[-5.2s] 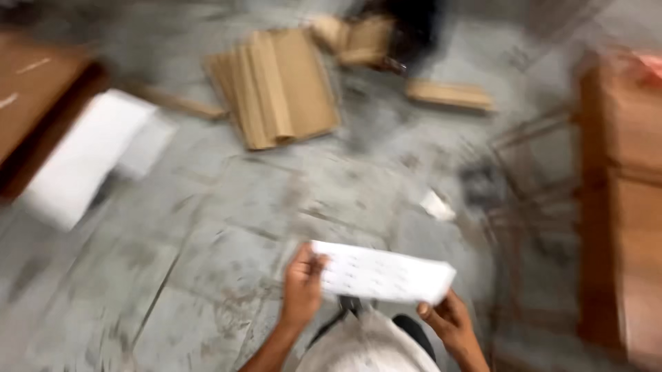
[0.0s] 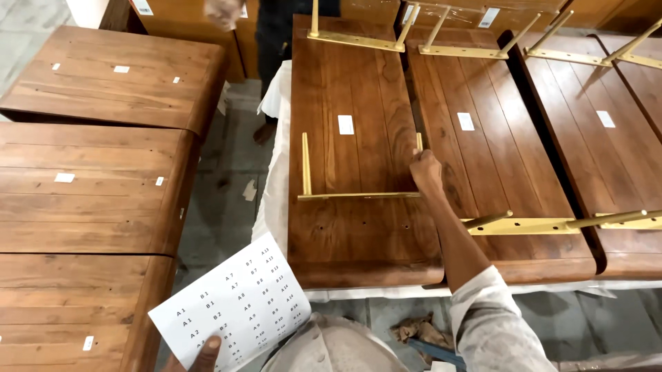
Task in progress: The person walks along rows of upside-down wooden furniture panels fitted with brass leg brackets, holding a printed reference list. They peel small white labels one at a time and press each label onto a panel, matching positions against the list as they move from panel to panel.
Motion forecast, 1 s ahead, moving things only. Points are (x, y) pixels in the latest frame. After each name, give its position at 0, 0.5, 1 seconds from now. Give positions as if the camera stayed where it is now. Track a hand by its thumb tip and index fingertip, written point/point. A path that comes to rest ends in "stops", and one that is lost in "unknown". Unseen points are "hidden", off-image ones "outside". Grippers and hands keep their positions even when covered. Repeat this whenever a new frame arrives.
printed white label sheets: (233, 308) (234, 326) (248, 325)
left hand: (213, 362)/(199, 336) (216, 357)/(203, 332) (230, 354)/(217, 336)
right hand: (416, 150)/(417, 160) (415, 163)/(423, 162) (420, 165)/(428, 160)

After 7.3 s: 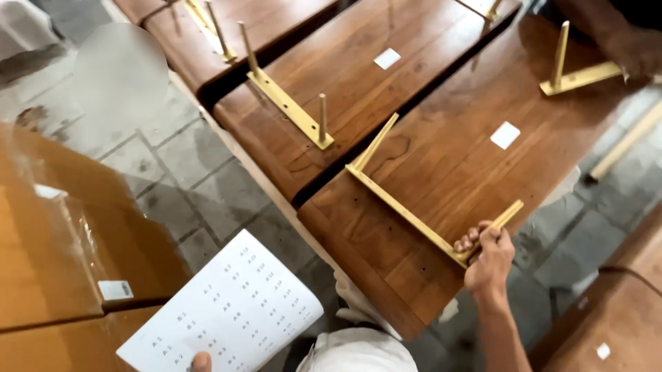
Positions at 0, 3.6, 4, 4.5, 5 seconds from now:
printed white label sheets: hidden (280, 178) (266, 202) (234, 206) (246, 209)
brass two-leg bracket: (405, 214) (396, 193) stops

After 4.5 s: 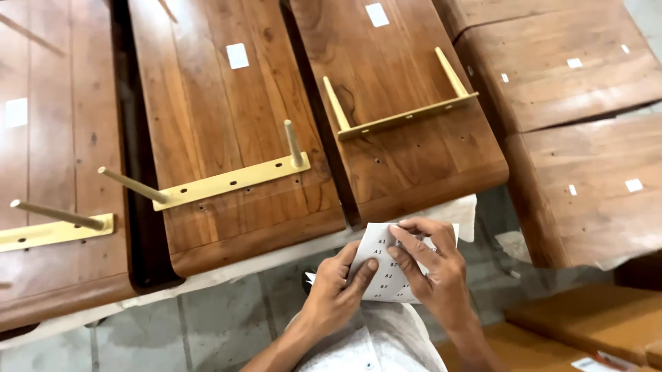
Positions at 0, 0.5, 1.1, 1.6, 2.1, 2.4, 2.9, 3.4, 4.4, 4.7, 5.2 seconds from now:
printed white label sheets: (393, 263) (399, 252) (405, 245) (405, 243) (413, 244) (414, 245) (408, 239) (402, 220) (405, 238) stops
small white label: hidden hidden hidden hidden hidden hidden (435, 233) (429, 185) (421, 122) stops
left hand: (376, 262)/(380, 244) (388, 250)/(385, 229) (399, 242)/(397, 222) (401, 241)/(396, 218) (402, 245)/(399, 224) (404, 246)/(402, 222) (393, 243)/(374, 198) (417, 239)/(405, 192) (381, 250)/(347, 207) (378, 249)/(340, 210) (381, 252)/(346, 211)
right hand: (389, 248)/(391, 228) (390, 239)/(392, 213) (395, 229)/(393, 209) (397, 227)/(399, 214) (405, 231)/(406, 217) (405, 234)/(407, 221) (430, 243)/(437, 235) (418, 138)/(410, 154) (426, 124)/(429, 119) (424, 121)/(427, 117) (419, 120)/(427, 118)

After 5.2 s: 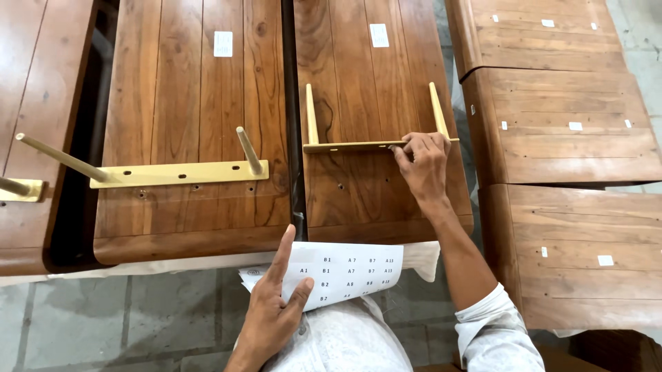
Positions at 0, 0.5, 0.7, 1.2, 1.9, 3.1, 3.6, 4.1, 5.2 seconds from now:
printed white label sheets: (339, 272) (337, 273) (335, 273) (326, 255) (320, 270) (328, 279) (334, 281) (334, 279) (301, 281)
left hand: (313, 280)/(288, 230) (305, 279)/(285, 230) (304, 278)/(286, 231) (305, 272)/(287, 232) (309, 282)/(311, 242) (309, 298)/(291, 249) (313, 300)/(293, 251) (306, 296)/(310, 265) (297, 298)/(287, 252)
right hand: (394, 149)/(403, 149) (389, 147)/(396, 144) (397, 148)/(395, 143) (354, 218)/(352, 211) (312, 274)/(311, 260) (403, 179)/(412, 174) (400, 179)/(423, 174) (413, 187)/(429, 191) (313, 275)/(311, 259)

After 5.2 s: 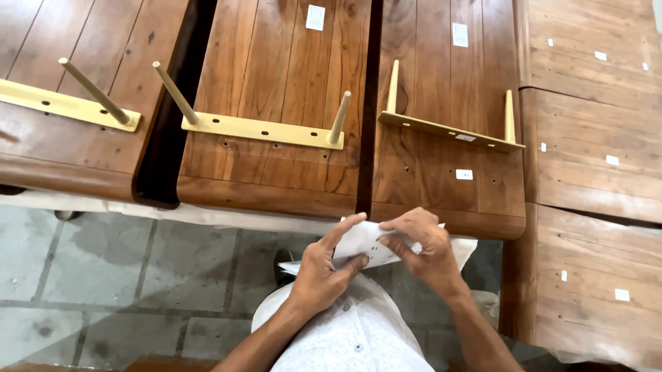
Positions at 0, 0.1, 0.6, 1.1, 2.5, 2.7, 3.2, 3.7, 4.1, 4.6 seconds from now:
printed white label sheets: (370, 246) (372, 240) (359, 240) (332, 242) (201, 221) (180, 233) (151, 249) (152, 252) (152, 253) (173, 198)
brass two-leg bracket: (264, 131) (264, 131) (264, 131) (264, 131) (289, 129) (278, 123) (278, 123) (278, 123) (273, 122) (251, 113)
left hand: (364, 261)/(363, 217) (359, 264)/(355, 215) (342, 263)/(342, 219) (318, 267)/(302, 226) (174, 245)/(152, 201) (146, 255)/(126, 208) (77, 246)/(63, 200) (71, 250)/(51, 204) (92, 268)/(56, 212) (130, 230)/(97, 174)
right hand: (381, 242)/(383, 227) (384, 235)/(387, 219) (374, 229)/(378, 214) (322, 259)/(323, 240) (348, 101)/(363, 105) (310, 136)/(348, 126) (265, 169)/(298, 147) (284, 148)/(310, 123) (284, 125)/(300, 129) (311, 142)/(307, 125)

